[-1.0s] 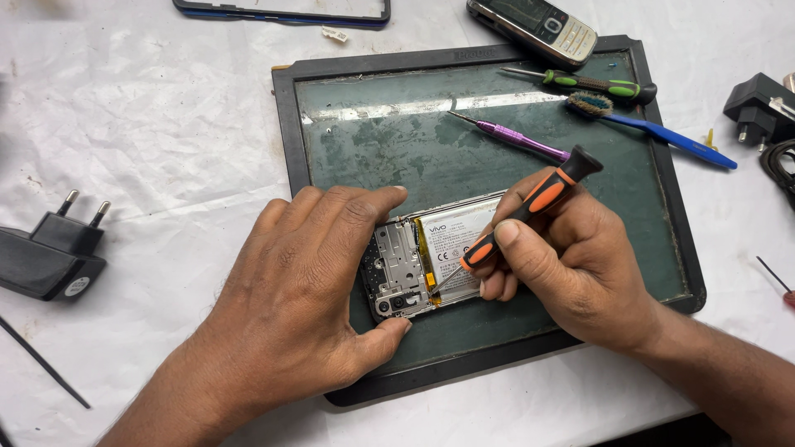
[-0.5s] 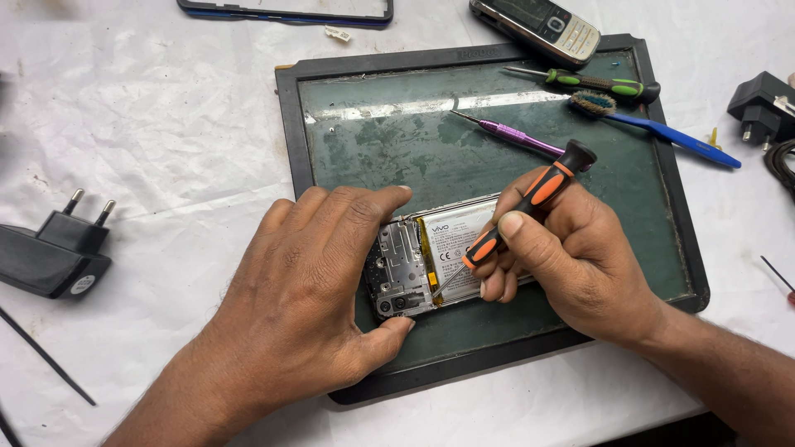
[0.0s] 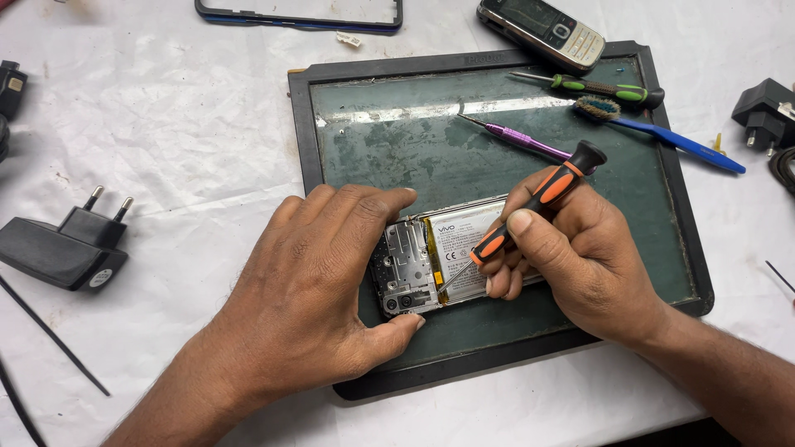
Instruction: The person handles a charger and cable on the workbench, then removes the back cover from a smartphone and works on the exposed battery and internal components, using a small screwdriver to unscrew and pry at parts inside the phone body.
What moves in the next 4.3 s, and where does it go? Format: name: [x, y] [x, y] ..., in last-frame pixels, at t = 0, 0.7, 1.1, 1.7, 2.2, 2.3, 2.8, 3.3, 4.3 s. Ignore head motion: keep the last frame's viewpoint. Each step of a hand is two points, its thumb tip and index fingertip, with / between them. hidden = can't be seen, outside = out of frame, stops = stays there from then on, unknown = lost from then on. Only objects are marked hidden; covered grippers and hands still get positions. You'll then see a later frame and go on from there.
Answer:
orange and black screwdriver: [529, 211] [531, 211] [528, 211] [522, 66] [464, 90] [468, 93] [430, 104] stops
purple precision screwdriver: [525, 140] [525, 140] [525, 140] [525, 140] [525, 140] [525, 140] [530, 134] [532, 134] [427, 190]
left hand: [405, 326]/[406, 202] [405, 319]/[405, 201] [408, 320]/[388, 180] [409, 320]/[388, 187] [414, 323]/[395, 194] [419, 324]/[396, 190] [339, 271]/[373, 174] [343, 228]/[364, 157] [381, 243]/[379, 236]
right hand: [526, 217]/[508, 219] [522, 223]/[503, 227] [526, 220]/[509, 218] [564, 95]/[565, 94] [506, 107]/[516, 87] [506, 110]/[514, 89] [537, 154]/[543, 129] [517, 152]/[522, 126] [402, 217]/[398, 186]

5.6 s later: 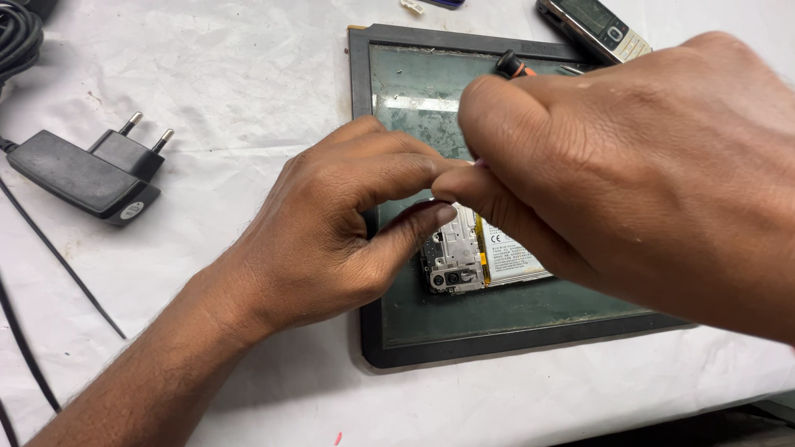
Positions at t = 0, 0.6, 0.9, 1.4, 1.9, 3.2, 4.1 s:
purple precision screwdriver: [457, 186] [437, 211] [453, 196] [442, 209] hidden hidden hidden
left hand: [446, 220]/[456, 195] [459, 234]/[446, 200] [450, 221]/[433, 208] [429, 233]/[435, 209] [401, 226]/[416, 194] [407, 199]/[408, 165] [423, 230]/[428, 204]
right hand: [481, 192]/[546, 169] [522, 214]/[463, 182] [478, 233]/[526, 178] [535, 215]/[472, 176] [493, 221]/[572, 207] [513, 204]/[530, 204] [468, 220]/[415, 186]

